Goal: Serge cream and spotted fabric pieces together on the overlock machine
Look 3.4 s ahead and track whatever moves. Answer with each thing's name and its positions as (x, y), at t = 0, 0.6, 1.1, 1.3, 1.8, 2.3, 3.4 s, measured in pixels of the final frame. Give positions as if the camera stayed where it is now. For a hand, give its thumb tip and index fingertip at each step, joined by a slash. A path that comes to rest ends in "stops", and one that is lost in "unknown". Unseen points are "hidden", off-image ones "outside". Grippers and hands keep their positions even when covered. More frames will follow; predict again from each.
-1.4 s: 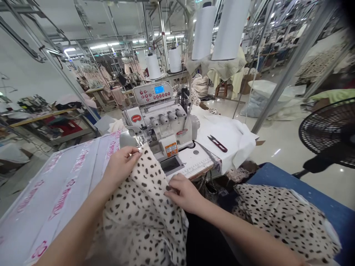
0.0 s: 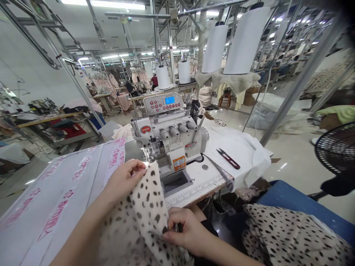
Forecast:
spotted fabric piece: (141, 218) (149, 218) (151, 222) (150, 222) (149, 232) (143, 239) (148, 228)
left hand: (146, 170)/(145, 169) (151, 182)/(156, 169) (155, 182)/(156, 166) (155, 180)/(156, 166) (155, 181)/(156, 165) (159, 176)/(158, 160) (143, 169)/(145, 168)
right hand: (162, 240)/(172, 239) (163, 240)/(173, 238) (163, 231)/(171, 230) (164, 226)/(171, 226) (159, 175)/(152, 165) (164, 180)/(165, 176) (169, 230)/(184, 224)

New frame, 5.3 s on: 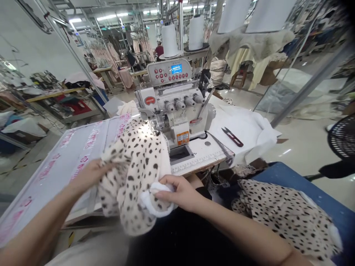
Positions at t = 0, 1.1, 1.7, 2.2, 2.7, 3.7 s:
spotted fabric piece: (136, 170) (129, 171) (126, 166) (126, 165) (131, 179) (145, 190)
cream fabric piece: (165, 159) (163, 175) (163, 176) (162, 176) (162, 193) (172, 197)
left hand: (115, 160)/(111, 169) (113, 226)/(112, 221) (87, 215)/(90, 201) (88, 213)/(92, 205) outside outside
right hand: (156, 197)/(159, 192) (162, 199)/(158, 199) (168, 208)/(174, 178) (169, 211)/(167, 197) (163, 251)/(162, 239) outside

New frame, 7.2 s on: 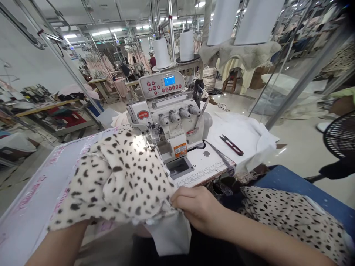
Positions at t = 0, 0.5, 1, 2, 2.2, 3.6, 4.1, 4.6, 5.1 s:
spotted fabric piece: (119, 177) (122, 176) (140, 168) (129, 155) (132, 154) (134, 152) (136, 152) (132, 164) (130, 158)
cream fabric piece: (169, 233) (167, 222) (138, 211) (168, 200) (168, 199) (165, 194) (167, 198) (174, 200) (168, 200)
right hand: (184, 204)/(177, 213) (163, 215)/(166, 213) (158, 210)/(157, 210) (170, 180)/(158, 185) (169, 180)/(158, 184) (165, 182)/(158, 179) (163, 183)/(157, 182) (164, 170)/(169, 183) (163, 179)/(169, 185)

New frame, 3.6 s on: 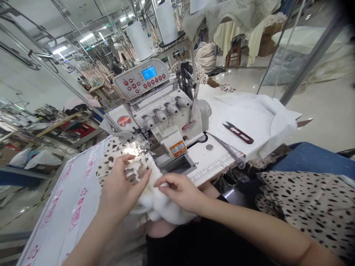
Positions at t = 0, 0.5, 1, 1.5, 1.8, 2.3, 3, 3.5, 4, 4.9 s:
spotted fabric piece: (122, 164) (124, 164) (120, 178) (118, 172) (117, 171) (118, 173) (117, 174) (123, 171) (115, 170) (118, 162)
cream fabric piece: (164, 203) (166, 207) (171, 212) (163, 213) (164, 208) (163, 201) (158, 223) (162, 212) (162, 209) (147, 226)
left hand: (138, 170)/(133, 159) (133, 180)/(145, 166) (152, 198)/(156, 189) (141, 177)/(146, 166) (141, 173)/(147, 161) (139, 198)/(134, 192) (142, 194)/(136, 182) (149, 191)/(152, 180) (146, 171)/(149, 165) (129, 187)/(135, 185)
right hand: (162, 190)/(155, 187) (161, 191)/(153, 190) (156, 180)/(165, 192) (155, 190)/(164, 194) (155, 182)/(163, 185) (160, 186)/(160, 170) (147, 211)/(140, 203) (155, 210)/(154, 209) (154, 190)/(152, 193) (128, 202)/(126, 201)

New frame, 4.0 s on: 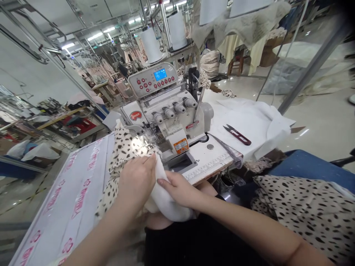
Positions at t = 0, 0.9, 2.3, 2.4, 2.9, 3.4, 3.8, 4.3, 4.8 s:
spotted fabric piece: (125, 159) (130, 151) (129, 157) (129, 158) (128, 153) (129, 154) (125, 150) (127, 153) (123, 149)
cream fabric piece: (165, 198) (151, 212) (161, 196) (162, 198) (167, 201) (166, 203) (166, 195) (167, 196) (166, 190)
left hand: (153, 162)/(155, 157) (139, 173)/(143, 173) (127, 185)/(134, 180) (129, 187)/(137, 182) (146, 166)/(150, 157) (153, 166)/(157, 158) (152, 158)/(154, 151) (156, 161)/(155, 159) (151, 157)/(151, 154)
right hand: (159, 181)/(156, 184) (134, 190)/(132, 189) (160, 182)/(165, 187) (162, 179)/(161, 175) (157, 164)/(155, 159) (156, 181)/(164, 186) (156, 170)/(164, 176) (160, 175)/(168, 182) (160, 166)/(169, 172)

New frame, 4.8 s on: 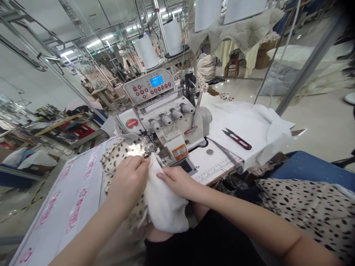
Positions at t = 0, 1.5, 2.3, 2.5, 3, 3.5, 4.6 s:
spotted fabric piece: (119, 159) (145, 192) (134, 187) (134, 194) (132, 215) (134, 219) (137, 214)
cream fabric piece: (165, 201) (180, 206) (182, 243) (184, 249) (182, 251) (181, 246) (187, 243)
left hand: (148, 167)/(149, 163) (142, 173)/(143, 163) (152, 246)/(150, 236) (166, 262)/(162, 256) outside outside outside
right hand: (158, 175)/(168, 181) (162, 189)/(175, 195) (175, 254)/(171, 241) outside/(179, 263) outside outside (218, 257)/outside

